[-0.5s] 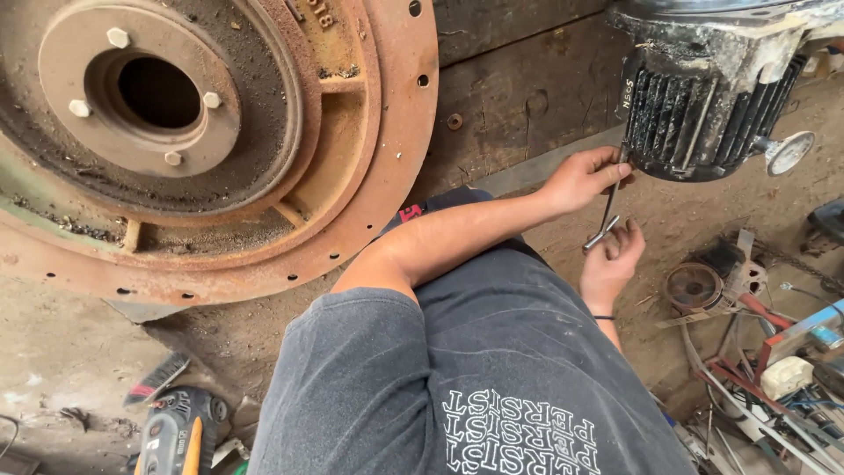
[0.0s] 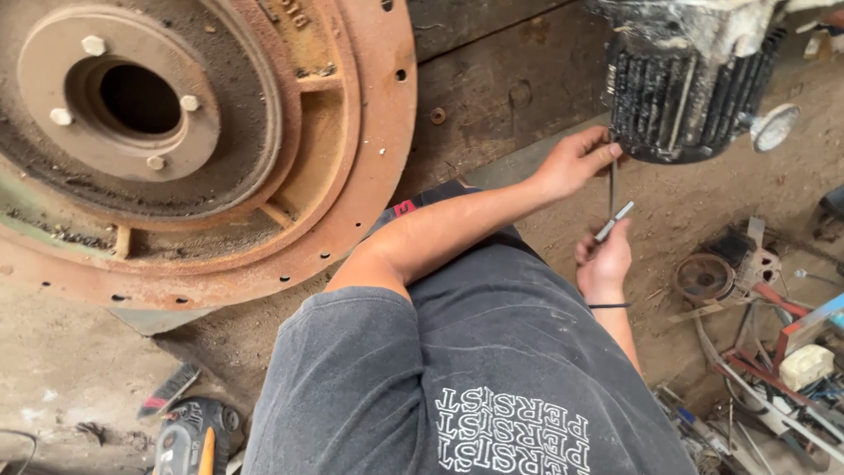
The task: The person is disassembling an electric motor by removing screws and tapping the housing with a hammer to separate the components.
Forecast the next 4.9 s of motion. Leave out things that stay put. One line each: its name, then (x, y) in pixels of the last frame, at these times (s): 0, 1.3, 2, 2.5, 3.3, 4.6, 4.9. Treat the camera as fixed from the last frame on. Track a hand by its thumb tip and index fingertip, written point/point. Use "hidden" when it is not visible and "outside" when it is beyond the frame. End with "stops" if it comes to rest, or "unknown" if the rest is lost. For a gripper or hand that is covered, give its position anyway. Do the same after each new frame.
metal T-handle socket wrench: (612, 193) (615, 196) (619, 196) (661, 166) (661, 172) (675, 165) (648, 158)
left hand: (620, 147)/(619, 152) (614, 151)/(607, 139) (622, 197)/(611, 171) (663, 141)/(662, 108) (671, 156)/(663, 165) (656, 166)/(655, 159) (664, 160)/(660, 162)
right hand: (623, 221)/(603, 230) (620, 218)/(600, 211) (633, 214)/(612, 220) (663, 196)/(660, 181) (662, 218)/(695, 193) (682, 225)/(698, 191) (658, 182)/(637, 189)

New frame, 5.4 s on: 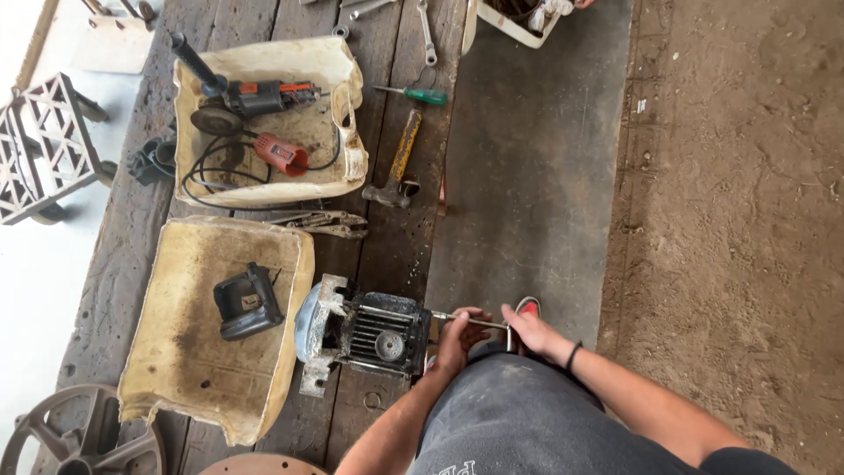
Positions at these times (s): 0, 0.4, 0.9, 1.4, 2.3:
right hand: (502, 307)/(506, 335) (499, 311)/(510, 342) (512, 324)/(514, 329) (506, 331)/(508, 327) (521, 322)/(519, 298)

